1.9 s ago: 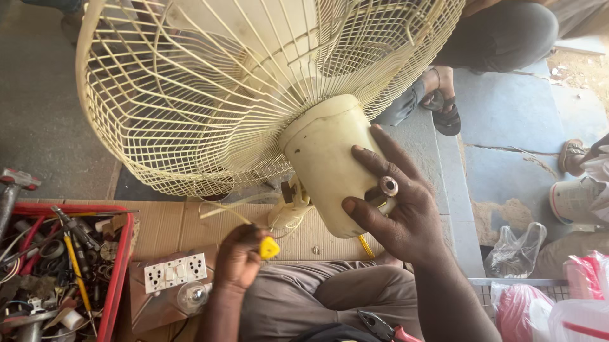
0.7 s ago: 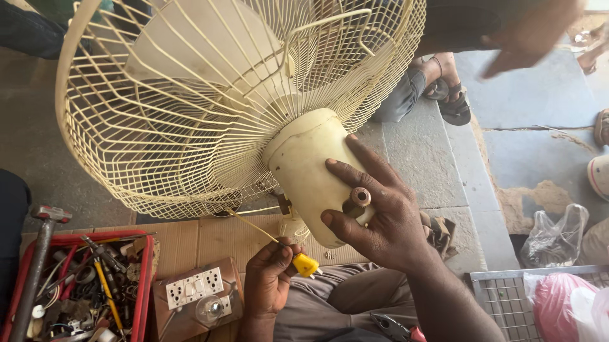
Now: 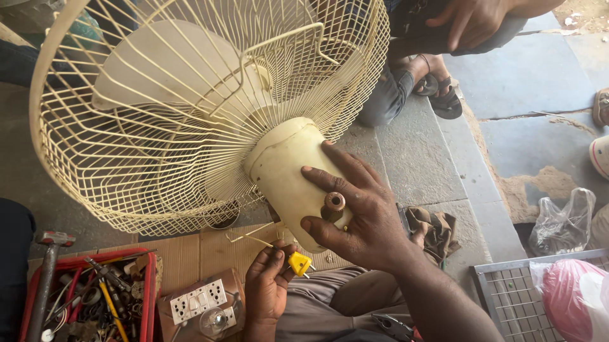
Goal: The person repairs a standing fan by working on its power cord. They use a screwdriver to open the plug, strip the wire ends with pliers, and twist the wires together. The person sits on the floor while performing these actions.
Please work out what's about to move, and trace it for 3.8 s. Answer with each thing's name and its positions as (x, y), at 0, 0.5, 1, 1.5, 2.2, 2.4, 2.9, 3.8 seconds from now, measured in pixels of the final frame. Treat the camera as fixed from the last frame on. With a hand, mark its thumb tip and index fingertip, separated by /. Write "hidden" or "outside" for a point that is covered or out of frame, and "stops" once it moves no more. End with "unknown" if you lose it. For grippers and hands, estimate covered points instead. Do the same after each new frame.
cream standing fan: (262, 133) (263, 131) (255, 168) (257, 164) (242, 163) (219, 153) (173, 204) (296, 143)
yellow plug with power cord: (300, 263) (301, 264) (332, 257) (458, 106) stops
left hand: (278, 253)/(281, 243) (277, 253)/(281, 244) (308, 250)/(310, 247) (300, 232)/(276, 206) (296, 211)/(278, 185) (276, 237)/(263, 210) (241, 231)/(222, 195) (313, 146)/(311, 150)
right hand: (308, 227)/(308, 173) (304, 228)/(303, 176) (316, 219)/(319, 165) (305, 225)/(307, 167) (309, 274)/(306, 197) (314, 273)/(323, 198) (333, 272)/(337, 217) (383, 268)/(372, 244)

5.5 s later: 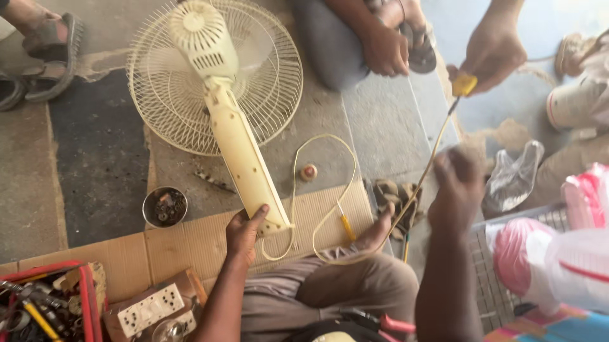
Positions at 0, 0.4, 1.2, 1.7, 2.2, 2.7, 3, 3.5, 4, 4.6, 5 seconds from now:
cream standing fan: (221, 100) (187, 250) stops
yellow plug with power cord: (463, 85) (417, 106) (260, 287) (251, 299) (249, 288) (256, 276) (249, 282) (246, 275) (243, 272) (254, 262) (272, 264)
left hand: (266, 204)/(264, 199) (230, 236)/(226, 229) (281, 256)/(278, 251) (272, 273)/(266, 264) (262, 268)/(255, 261) (287, 281)/(290, 270) (287, 276)/(292, 272) (285, 274)/(283, 276) (283, 270)/(285, 275) (288, 267)/(292, 257) (298, 266)/(307, 258)
right hand: (442, 163)/(452, 150) (442, 140)/(433, 144) (300, 260)/(293, 254) (305, 277)/(294, 277) (306, 278)/(297, 276) (304, 277)/(299, 271) (303, 278)/(298, 275) (291, 274)/(299, 259) (296, 270)/(300, 255) (307, 262)/(308, 253) (305, 244)/(296, 235)

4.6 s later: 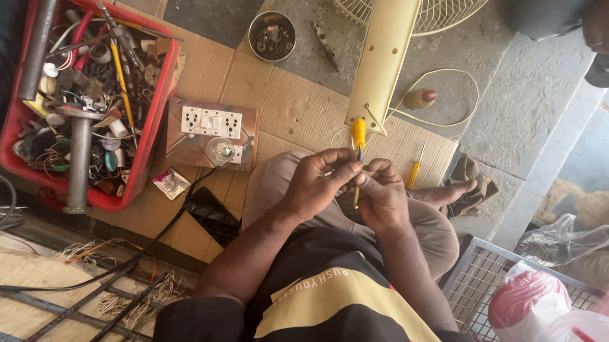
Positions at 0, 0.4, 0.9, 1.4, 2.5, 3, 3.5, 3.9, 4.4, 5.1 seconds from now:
yellow plug with power cord: (359, 132) (369, 145) (398, 152) (402, 178) (399, 161) (401, 169) (404, 185) (401, 209) (398, 158) (379, 170)
left hand: (352, 167)/(359, 161) (357, 172)/(368, 172) (365, 169)/(367, 175) (370, 181)/(369, 192) (364, 175)/(370, 173) (366, 170)/(367, 172) (366, 174)/(366, 185) (365, 195)/(371, 211) (357, 171)/(360, 165) (346, 172)/(346, 169)
right hand: (365, 176)/(371, 169) (378, 158)/(371, 146) (387, 159)/(392, 138) (390, 188)/(396, 167) (379, 173)/(389, 153) (385, 178)/(400, 160) (381, 191)/(395, 177) (382, 212)/(389, 200) (371, 178)/(378, 162) (364, 178)/(363, 174)

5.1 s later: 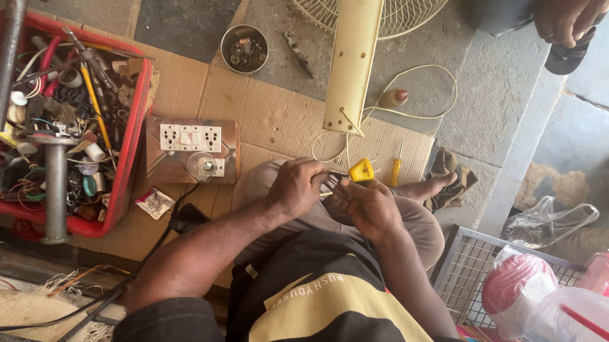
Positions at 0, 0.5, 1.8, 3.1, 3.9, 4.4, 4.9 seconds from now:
yellow plug with power cord: (362, 171) (360, 179) (362, 183) (354, 203) (362, 157) (372, 173) (351, 150)
left hand: (329, 175)/(329, 173) (349, 175)/(349, 185) (336, 179)/(339, 189) (344, 202)/(339, 188) (339, 155)/(343, 166) (345, 168)/(348, 175) (341, 176)/(338, 178)
right hand: (348, 180)/(346, 176) (358, 188)/(362, 171) (364, 195)/(357, 169) (333, 169)/(333, 156) (361, 171)/(350, 156) (374, 169)/(365, 159) (367, 163)/(365, 152)

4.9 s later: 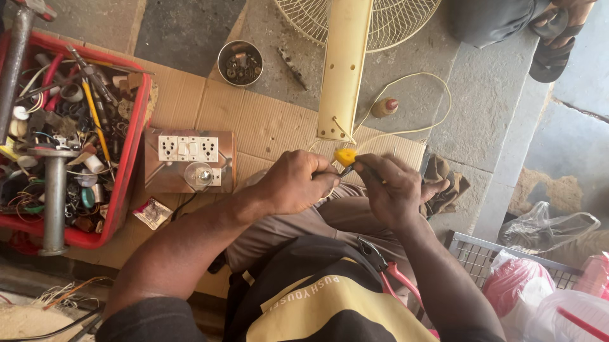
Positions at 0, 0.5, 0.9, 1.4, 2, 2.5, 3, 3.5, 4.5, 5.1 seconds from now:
yellow plug with power cord: (344, 157) (349, 190) (344, 199) (327, 166) (353, 166) (356, 180) (349, 188) (331, 156) (350, 164) (359, 195)
left hand: (335, 182)/(332, 185) (333, 186)/(333, 191) (324, 190)/(316, 198) (317, 176)/(322, 189) (339, 162)/(339, 182) (345, 178)/(343, 183) (336, 179)/(325, 186) (330, 178)/(327, 182) (348, 189)/(357, 201) (349, 189)/(352, 183)
right hand: (360, 170)/(358, 159) (350, 172)/(347, 164) (333, 166)/(334, 161) (359, 162)/(360, 148) (359, 186)/(351, 171) (369, 161)/(365, 149) (359, 155)/(352, 146) (350, 147)/(342, 138) (379, 175)/(367, 169) (375, 163)/(371, 157)

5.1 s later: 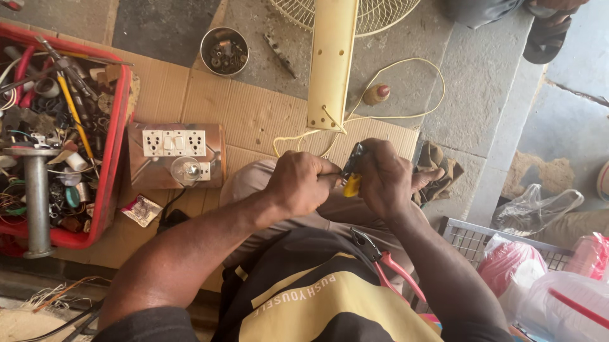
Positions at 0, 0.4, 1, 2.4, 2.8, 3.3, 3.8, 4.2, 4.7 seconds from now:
yellow plug with power cord: (352, 185) (346, 187) (330, 175) (347, 171) (356, 167) (351, 177) (356, 173) (356, 168) (355, 166)
left hand: (341, 180)/(344, 174) (327, 175)/(321, 182) (319, 193)/(323, 193) (331, 144)/(331, 142) (340, 165)/(341, 156) (338, 142)/(335, 145) (337, 137)/(329, 141) (336, 141)/(333, 147) (340, 150)/(327, 136)
right hand: (367, 153)/(363, 146) (349, 147)/(347, 148) (351, 168)/(349, 165) (341, 179)/(336, 168) (350, 173)/(341, 161) (346, 167)/(343, 161) (341, 174)/(342, 167) (345, 172)/(346, 161) (346, 172)/(347, 160)

